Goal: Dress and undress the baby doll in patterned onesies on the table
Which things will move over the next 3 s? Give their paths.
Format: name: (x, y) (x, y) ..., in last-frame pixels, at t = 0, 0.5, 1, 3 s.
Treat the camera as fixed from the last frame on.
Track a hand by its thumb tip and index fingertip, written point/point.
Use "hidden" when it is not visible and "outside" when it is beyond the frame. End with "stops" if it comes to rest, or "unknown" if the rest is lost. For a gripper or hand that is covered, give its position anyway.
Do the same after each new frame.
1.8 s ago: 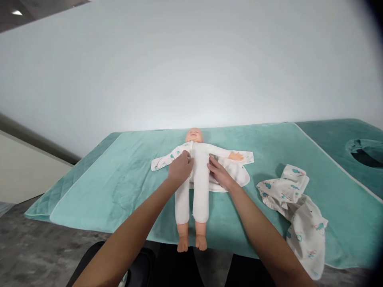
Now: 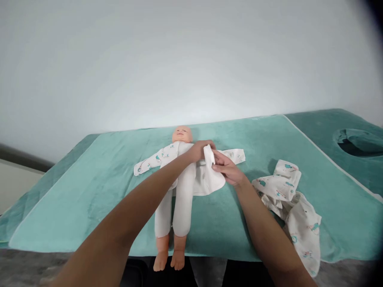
patterned baby shirt: (200, 171) (185, 167) (185, 162) (190, 167)
left hand: (212, 154)/(215, 150) (169, 148)/(173, 147) (168, 159)/(171, 160) unknown
right hand: (212, 167)/(206, 149) (206, 178)/(196, 169) (202, 168)/(203, 153) (205, 188)/(208, 181)

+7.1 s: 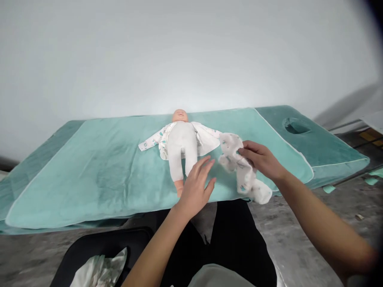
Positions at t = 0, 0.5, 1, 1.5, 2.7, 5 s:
patterned baby pants: (242, 167) (185, 169) (170, 152) (176, 160) (171, 179) (181, 200)
left hand: (214, 178)/(215, 160) (175, 141)/(166, 137) (155, 118)/(158, 121) (169, 131)/(171, 126) (170, 161)/(170, 153) (179, 196)/(177, 179)
right hand: (239, 151)/(239, 156) (197, 160)/(206, 152) (183, 149)/(186, 139) (181, 148)/(176, 149) (167, 144)/(160, 152) (181, 176)/(179, 176)

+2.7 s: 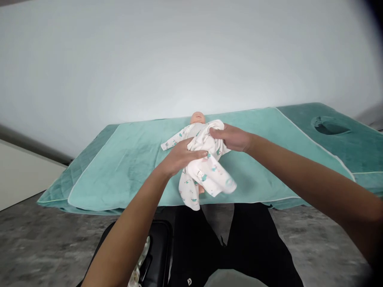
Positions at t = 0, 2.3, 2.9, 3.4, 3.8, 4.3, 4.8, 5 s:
patterned baby pants: (205, 166) (208, 188) (208, 179) (200, 177) (195, 172) (188, 182) stops
left hand: (207, 149)/(206, 143) (207, 183)/(207, 169) (206, 166)/(203, 160) (198, 161)/(196, 161) (182, 150)/(179, 156) (177, 162)/(177, 163) (181, 167)/(184, 164) (179, 163)/(182, 163)
right hand: (208, 134)/(199, 141) (211, 167)/(208, 167) unknown

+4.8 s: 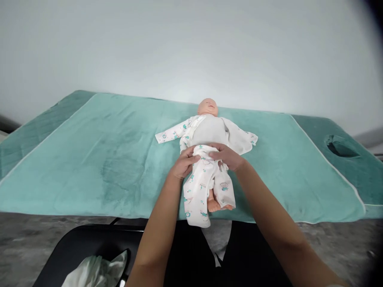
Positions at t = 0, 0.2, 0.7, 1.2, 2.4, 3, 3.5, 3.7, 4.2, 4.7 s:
patterned baby shirt: (230, 134) (230, 134) (230, 134) (230, 134) (230, 134) (230, 134) (230, 134) (230, 134) (258, 132) (268, 131)
patterned baby pants: (206, 177) (205, 179) (210, 179) (216, 178) (225, 201) (225, 195) (229, 181) (226, 178) stops
left hand: (202, 158)/(203, 153) (200, 150)/(201, 150) (205, 153)/(205, 151) (212, 163)/(213, 157) (213, 207)/(212, 196) (213, 193)/(210, 192) (214, 141)/(208, 151) (219, 133)/(214, 140) (213, 133)/(214, 132) (207, 126)/(207, 124)
right hand: (208, 155)/(208, 155) (207, 167)/(203, 161) (211, 162)/(205, 158) (215, 156)/(210, 157) (214, 182)/(214, 176) (217, 179)/(220, 175) (236, 159)/(236, 160) (250, 140)/(247, 149) (254, 144)/(252, 152) (251, 153)/(253, 159)

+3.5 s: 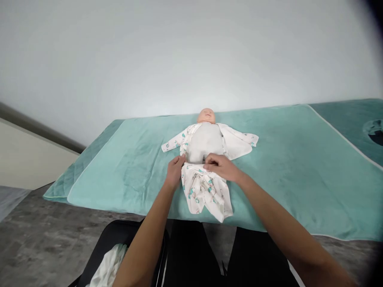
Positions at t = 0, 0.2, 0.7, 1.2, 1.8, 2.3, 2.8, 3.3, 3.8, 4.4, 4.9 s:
patterned baby shirt: (226, 140) (226, 140) (230, 137) (232, 136) (241, 127) stops
patterned baby pants: (206, 188) (206, 186) (207, 185) (208, 185) (207, 183) (208, 184) (204, 183) (216, 182) (218, 178) stops
left hand: (185, 155)/(184, 165) (190, 147)/(189, 154) (190, 147)/(192, 146) (181, 144)/(180, 141) (197, 155)/(199, 152) (192, 144)/(193, 140) (200, 156)/(200, 155) (206, 142)/(207, 142) (210, 133)/(209, 134) (206, 144)/(208, 142) (207, 143)/(204, 142)
right hand: (203, 166)/(208, 167) (215, 146)/(217, 154) (222, 147)/(225, 155) (223, 156)/(228, 160) (226, 169)/(229, 169) (224, 172)/(225, 170) (215, 169)/(217, 168) (237, 154)/(242, 155) (239, 137)/(238, 134) (240, 137)/(243, 143) (238, 150)/(242, 148)

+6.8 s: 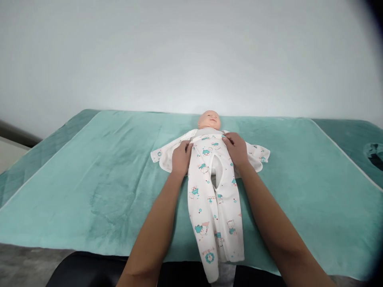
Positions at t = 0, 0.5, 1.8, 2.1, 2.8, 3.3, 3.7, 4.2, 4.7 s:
patterned baby pants: (215, 195) (212, 191) (213, 194) (212, 192) (209, 192) (208, 195) (208, 205) (205, 224) (198, 213)
right hand: (224, 139)/(223, 140) (223, 141)/(223, 138) (217, 151)/(221, 150) (216, 151)/(216, 149) (215, 149)/(214, 146) (235, 206)/(232, 198) (247, 257)/(249, 265) outside (232, 251)/(231, 247)

